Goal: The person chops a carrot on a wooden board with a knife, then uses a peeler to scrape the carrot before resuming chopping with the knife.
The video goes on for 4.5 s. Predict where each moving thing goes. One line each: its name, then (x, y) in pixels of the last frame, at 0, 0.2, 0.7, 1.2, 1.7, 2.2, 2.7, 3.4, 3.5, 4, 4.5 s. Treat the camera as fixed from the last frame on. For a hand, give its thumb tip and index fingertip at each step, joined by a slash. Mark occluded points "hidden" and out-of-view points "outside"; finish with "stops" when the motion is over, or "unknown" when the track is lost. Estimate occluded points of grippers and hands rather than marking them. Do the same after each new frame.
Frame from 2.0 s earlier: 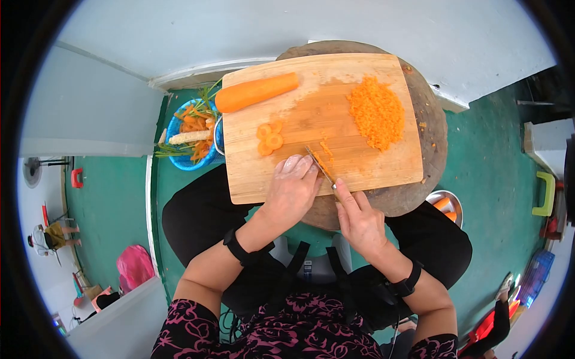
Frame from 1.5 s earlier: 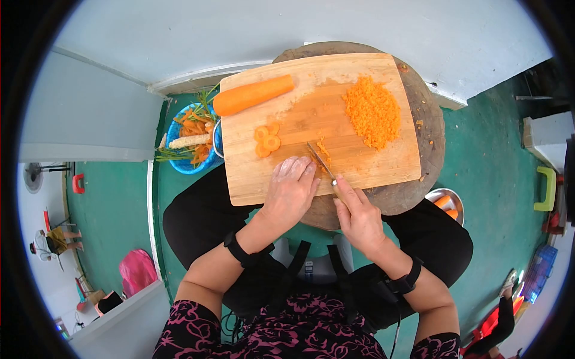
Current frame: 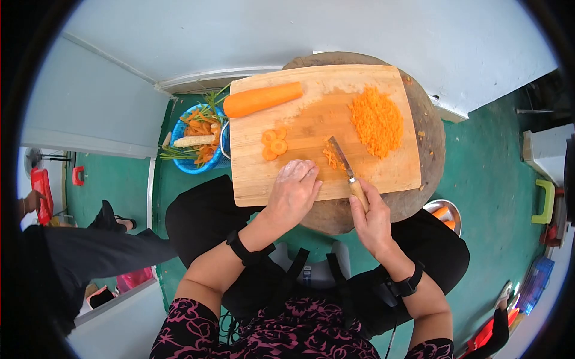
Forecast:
small knife with wooden handle: (349, 172) (346, 176) (350, 172) (346, 179) (344, 180) (342, 181) (339, 182) (344, 179) (345, 179) (355, 171) (348, 180)
bunch of thin carrot pieces: (331, 158) (331, 158) (329, 164) (329, 166) (328, 166) (329, 168) (327, 170) (326, 166) (327, 166) (332, 161) (331, 168)
left hand: (318, 184)/(316, 168) (319, 183)/(318, 168) (318, 167)/(324, 160) (321, 167)/(319, 161) (322, 170)/(321, 164) (322, 169)/(320, 167) (321, 169)/(320, 167) (314, 162)/(312, 159) (314, 162)/(313, 158) (321, 157)/(317, 156) (320, 169)/(315, 168)
right hand: (352, 198)/(360, 181) (350, 200)/(358, 180) (355, 195)/(362, 176) (351, 204)/(359, 183) (349, 205)/(353, 181) (347, 205)/(352, 181) (345, 206)/(348, 182) (348, 204)/(351, 183) (349, 203)/(351, 184) (357, 196)/(360, 178) (352, 204)/(357, 182)

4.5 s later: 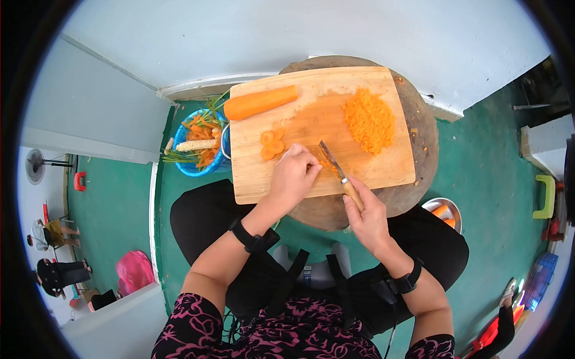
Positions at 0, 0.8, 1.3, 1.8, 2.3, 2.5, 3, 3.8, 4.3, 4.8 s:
small knife with wooden handle: (342, 176) (339, 181) (335, 180) (334, 179) (334, 179) (332, 180) (331, 180) (335, 177) (331, 180) (331, 180)
right hand: (347, 198)/(351, 178) (344, 202)/(349, 180) (341, 204)/(345, 181) (340, 203)/(342, 181) stops

